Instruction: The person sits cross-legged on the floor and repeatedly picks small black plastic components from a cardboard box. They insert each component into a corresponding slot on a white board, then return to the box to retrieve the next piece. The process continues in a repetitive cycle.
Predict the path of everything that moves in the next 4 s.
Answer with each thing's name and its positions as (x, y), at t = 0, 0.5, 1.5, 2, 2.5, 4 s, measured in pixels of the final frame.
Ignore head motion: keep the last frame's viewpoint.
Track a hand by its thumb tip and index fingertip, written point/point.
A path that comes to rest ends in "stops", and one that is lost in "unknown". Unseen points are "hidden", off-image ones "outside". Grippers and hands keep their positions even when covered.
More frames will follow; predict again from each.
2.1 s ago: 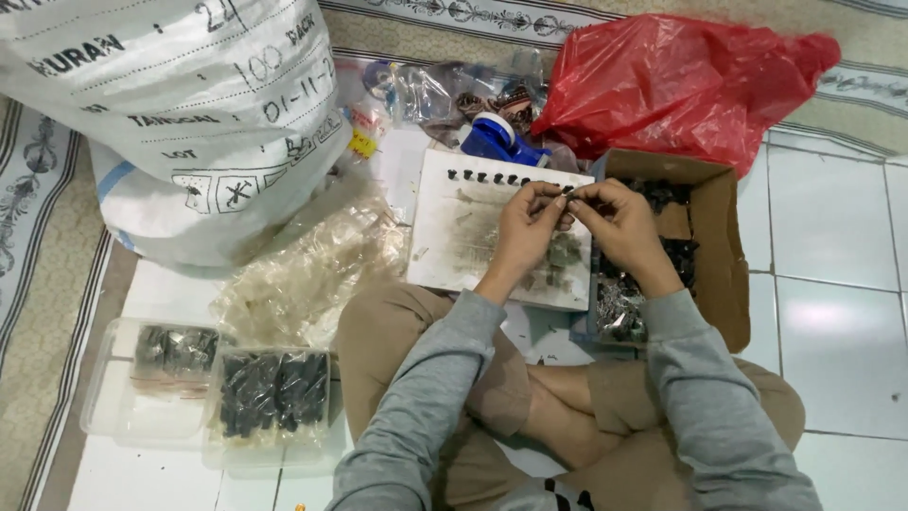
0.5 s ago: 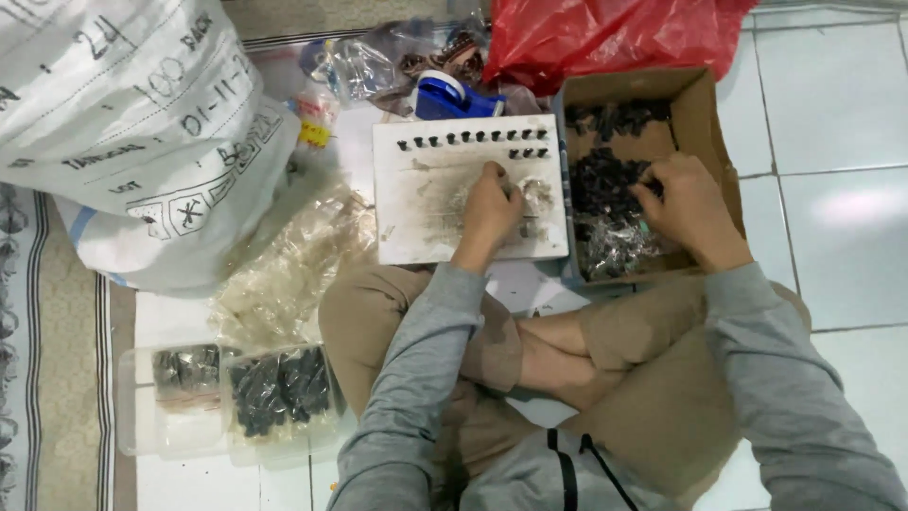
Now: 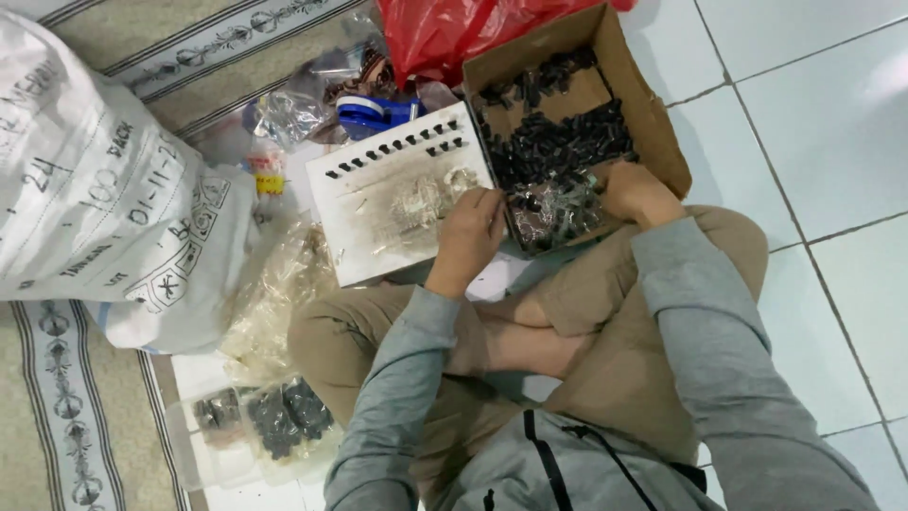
small black plastic component: hidden hidden hidden hidden (444, 185) (468, 172)
left hand: (498, 203)/(503, 196) (546, 200)/(547, 202) (567, 188)/(568, 178) (553, 192)/(557, 184) (458, 184)/(456, 177) (450, 171)/(450, 164)
right hand: (605, 198)/(613, 203) (592, 189)/(593, 191) (583, 178)/(591, 174) (584, 174)/(584, 179) (554, 147)/(551, 147) (460, 162)/(456, 167)

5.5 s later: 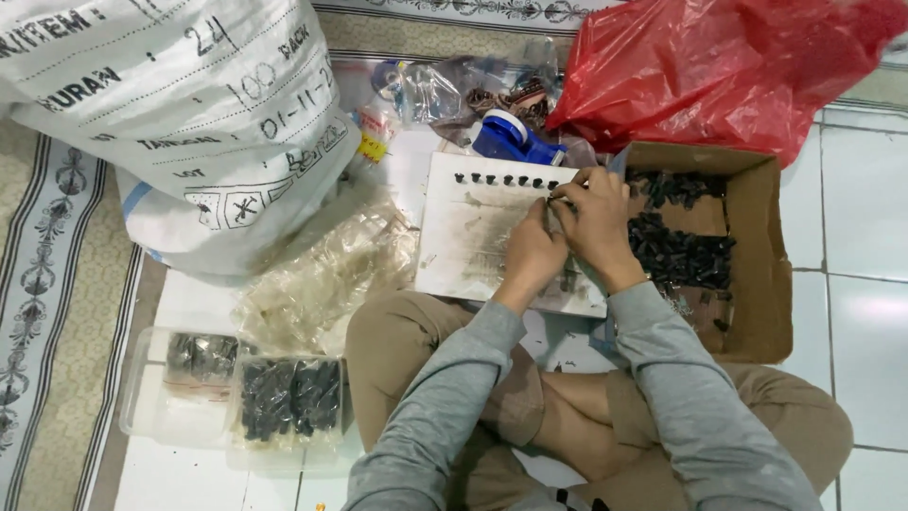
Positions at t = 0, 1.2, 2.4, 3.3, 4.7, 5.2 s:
left hand: (558, 230)/(543, 200) (623, 268)/(624, 260) (731, 308)/(742, 296) (723, 288)/(722, 280) (627, 258)/(634, 252) (628, 258)/(636, 254)
right hand: (556, 201)/(557, 200) (705, 278)/(706, 267) (725, 304)/(714, 315) (743, 288)/(733, 286) (648, 265)/(642, 268) (642, 268)/(639, 268)

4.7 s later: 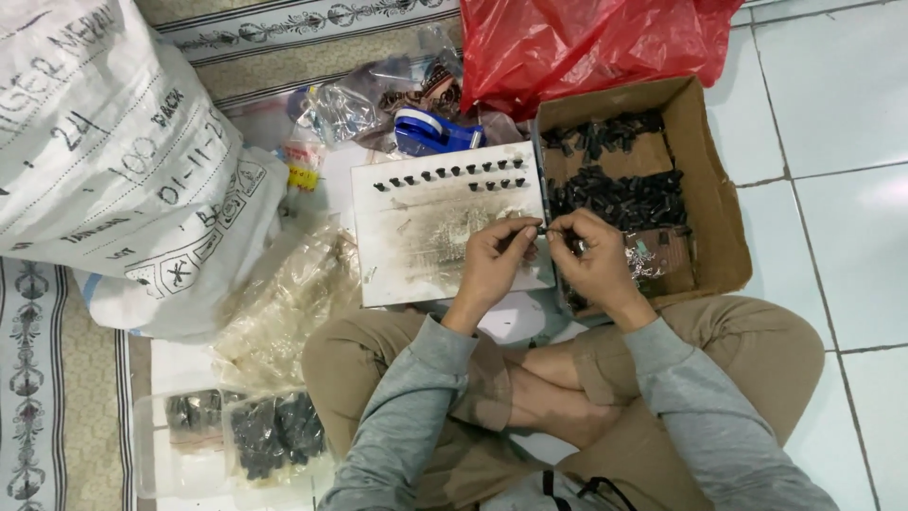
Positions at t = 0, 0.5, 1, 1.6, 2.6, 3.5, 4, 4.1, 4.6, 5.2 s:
small black plastic component: (542, 229) (543, 229) (539, 225) (539, 223) (451, 181) (458, 188) stops
left hand: (531, 228)/(538, 220) (533, 228)/(541, 222) (527, 227)/(534, 216) (531, 228)/(538, 219) (452, 240)/(427, 202) (450, 239)/(434, 216) (568, 277)/(572, 275) (593, 285)/(596, 285) (598, 267)/(597, 276) (612, 232)/(615, 225)
right hand: (554, 230)/(548, 234) (550, 234)/(548, 235) (546, 233)/(545, 219) (543, 231)/(542, 219) (450, 188)/(445, 184) (524, 188)/(521, 174) (640, 280)/(644, 273) (631, 287)/(640, 278) (627, 270)/(628, 276) (653, 249)/(645, 250)

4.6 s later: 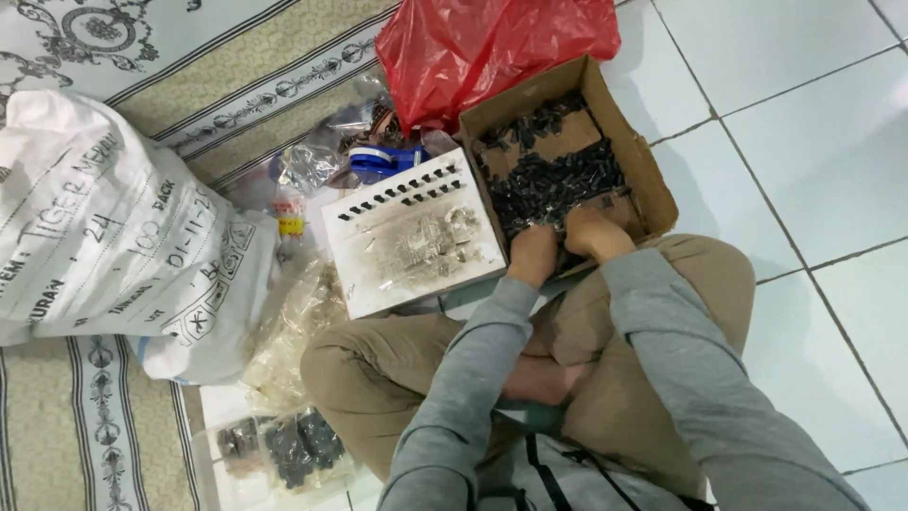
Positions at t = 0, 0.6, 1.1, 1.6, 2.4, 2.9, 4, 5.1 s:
left hand: (544, 241)/(545, 249) (534, 206)/(538, 200) (530, 211)/(530, 198) (522, 200)/(523, 188) (523, 199)/(524, 187) (520, 193)/(524, 184) (450, 229)/(452, 218) (451, 218)/(452, 210)
right hand: (571, 238)/(576, 243) (584, 214)/(580, 216) (575, 234)/(578, 237) (552, 235)/(556, 238) (527, 241)/(533, 236) (540, 232)/(542, 223) (480, 215)/(481, 204) (464, 215)/(462, 208)

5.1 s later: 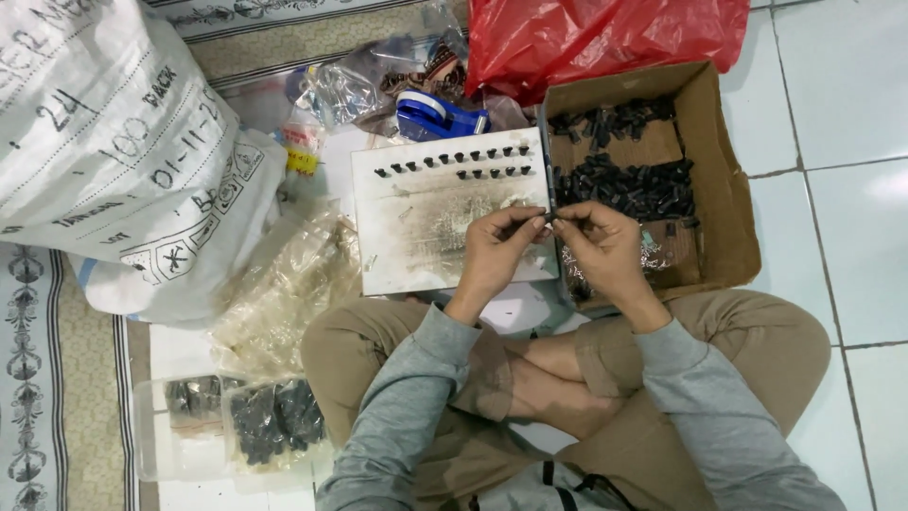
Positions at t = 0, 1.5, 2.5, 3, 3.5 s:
small black plastic component: (550, 217) (551, 217) (500, 201) (432, 175) (432, 175)
left hand: (543, 219)/(545, 210) (543, 219)/(546, 209) (461, 243)/(438, 206) (440, 225)/(413, 185) (441, 222)/(418, 183)
right hand: (559, 220)/(559, 211) (556, 224)/(558, 216) (507, 204)/(510, 194) (441, 178)/(438, 173) (439, 182)/(434, 173)

